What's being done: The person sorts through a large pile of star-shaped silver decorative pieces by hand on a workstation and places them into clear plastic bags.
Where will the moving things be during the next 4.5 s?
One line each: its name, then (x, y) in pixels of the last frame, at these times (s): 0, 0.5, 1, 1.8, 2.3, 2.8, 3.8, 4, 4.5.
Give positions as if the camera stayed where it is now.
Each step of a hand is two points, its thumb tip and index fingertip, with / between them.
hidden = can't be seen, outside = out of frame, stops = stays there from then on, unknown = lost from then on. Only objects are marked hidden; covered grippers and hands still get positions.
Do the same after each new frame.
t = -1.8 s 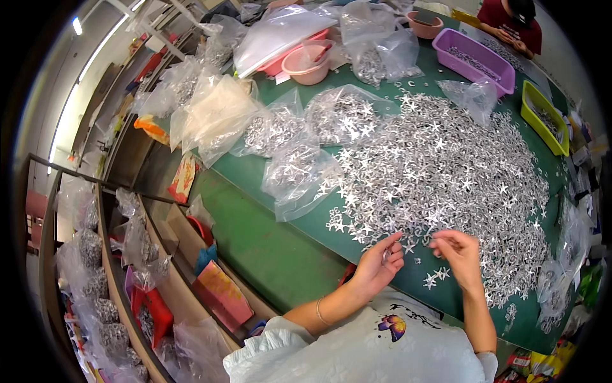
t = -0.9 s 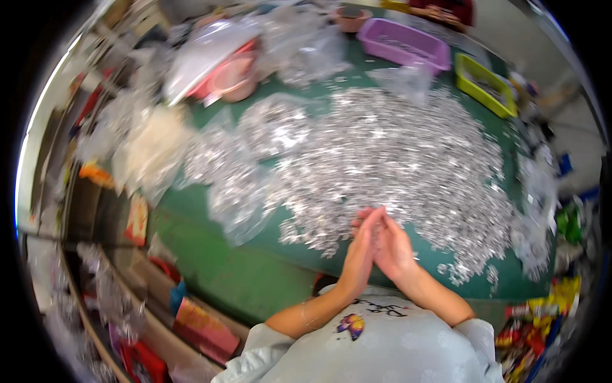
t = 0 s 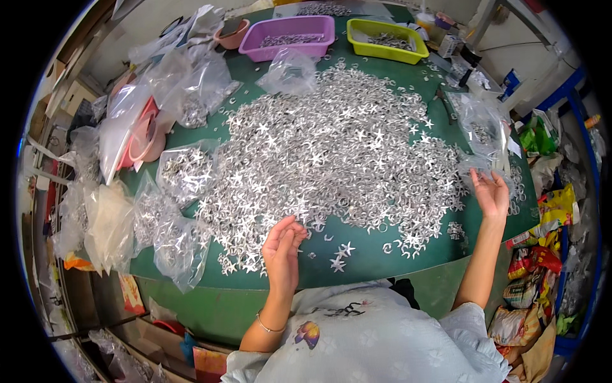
silver star piece: hidden hidden hidden hidden hidden (364, 220) (350, 251) stops
silver star piece: hidden hidden hidden hidden hidden hidden hidden (370, 215) (347, 242)
left hand: (290, 231)/(292, 216) (307, 243)/(302, 227) (340, 265)/(338, 244) (303, 240)/(300, 230) (302, 218)/(298, 206) (301, 214)/(297, 203) (309, 236)/(306, 222) (312, 219)/(309, 204) (314, 222)/(313, 209)
right hand: (492, 170)/(478, 169) (483, 180)/(477, 171) (355, 252)/(347, 241) (343, 221)/(349, 221) (369, 212)/(372, 214) (365, 224)/(366, 217) (364, 236)/(364, 231) (371, 218)/(376, 213) (356, 220)/(358, 214)

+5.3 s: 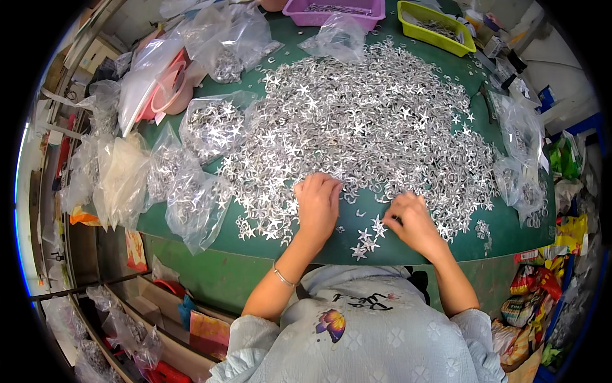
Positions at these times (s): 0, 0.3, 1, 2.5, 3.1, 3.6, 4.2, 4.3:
left hand: (339, 187)/(339, 184) (362, 236)/(362, 231) (336, 182)/(335, 162) (359, 227)/(363, 215) (331, 183)/(330, 178) (357, 228)/(359, 225) (336, 195)/(338, 182) (336, 194)/(338, 182)
right hand: (387, 223)/(391, 220) (401, 184)/(404, 183) (419, 175)/(421, 172) (391, 212)/(395, 210) (367, 180)/(368, 173) (357, 171)/(362, 166) (374, 218)/(380, 213) (373, 213)/(379, 208)

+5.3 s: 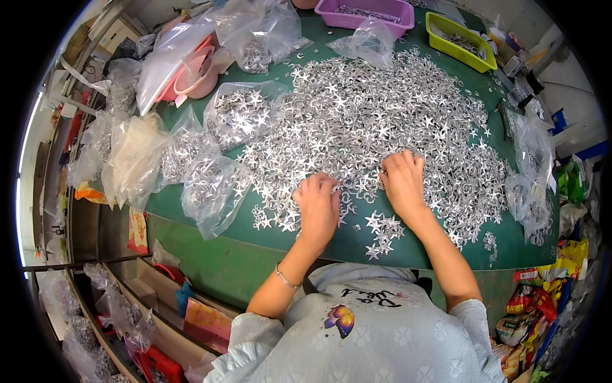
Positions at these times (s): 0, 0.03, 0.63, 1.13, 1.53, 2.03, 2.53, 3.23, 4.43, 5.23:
left hand: (338, 194)/(336, 182) (337, 192)/(334, 180) (318, 175)/(311, 159) (332, 168)/(330, 155) (340, 174)/(336, 166) (342, 176)/(342, 169) (330, 165)/(330, 162) (323, 167)/(323, 163) (388, 217)/(388, 212) (390, 225)/(397, 212)
right hand: (380, 175)/(383, 168) (379, 176)/(382, 170) (387, 179)/(383, 175) (397, 184)/(399, 181) (401, 217)/(400, 210) (405, 179)/(405, 171) (419, 178)/(422, 172) (421, 179)/(423, 170) (415, 186)/(422, 185) (406, 203)/(414, 197)

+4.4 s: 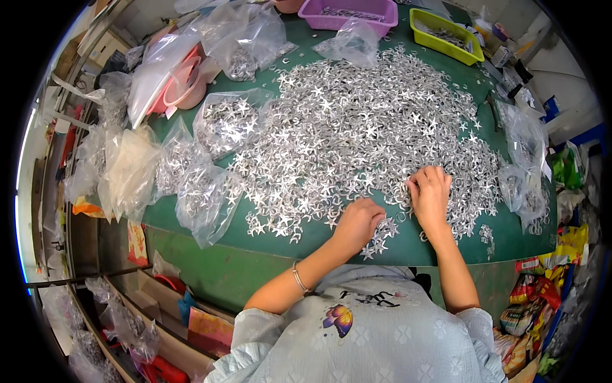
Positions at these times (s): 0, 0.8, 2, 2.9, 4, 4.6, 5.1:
left hand: (381, 216)/(381, 212) (384, 224)/(390, 210) (387, 230)/(394, 218) (391, 232)/(397, 214) (392, 237)/(395, 222) stops
right hand: (407, 184)/(414, 182) (398, 201)/(406, 195) (399, 162)/(401, 159) (406, 191)/(409, 186) (413, 157)/(414, 155) (405, 170)/(407, 165) (418, 154)/(417, 152)

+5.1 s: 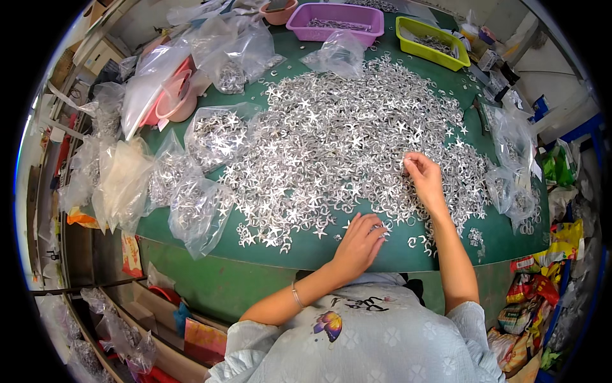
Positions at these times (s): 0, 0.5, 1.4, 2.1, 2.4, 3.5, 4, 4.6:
silver star piece: (406, 162) (413, 162) (389, 215) hidden hidden hidden hidden hidden
right hand: (403, 162)/(403, 160) (412, 163)/(411, 163) (398, 212)/(398, 209) (412, 183)/(416, 173) (413, 181)/(417, 176) (385, 231)/(384, 226) (390, 227)/(387, 221) (390, 228)/(393, 227)

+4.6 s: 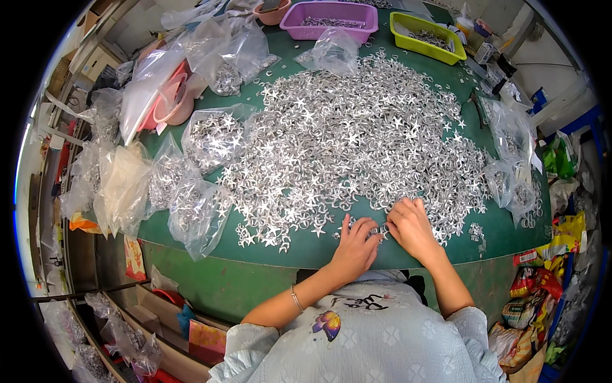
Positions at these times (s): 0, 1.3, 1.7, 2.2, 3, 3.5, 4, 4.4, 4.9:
silver star piece: hidden hidden hidden hidden hidden hidden hidden (397, 166) (398, 200)
left hand: (373, 247)/(381, 237) (372, 250)/(387, 240) (391, 231)/(389, 217) (385, 195)/(383, 199) (378, 184)/(380, 169) (388, 184)/(395, 169) (376, 184)/(379, 169) (380, 167)/(381, 156) (377, 164)/(382, 157)
right hand: (389, 224)/(393, 224) (407, 226)/(412, 222) (396, 223)/(397, 218) (402, 206)/(398, 199) (431, 196)/(431, 191) (406, 168)/(404, 162) (414, 173)/(411, 162) (406, 173)/(399, 169) (400, 203)/(399, 202)

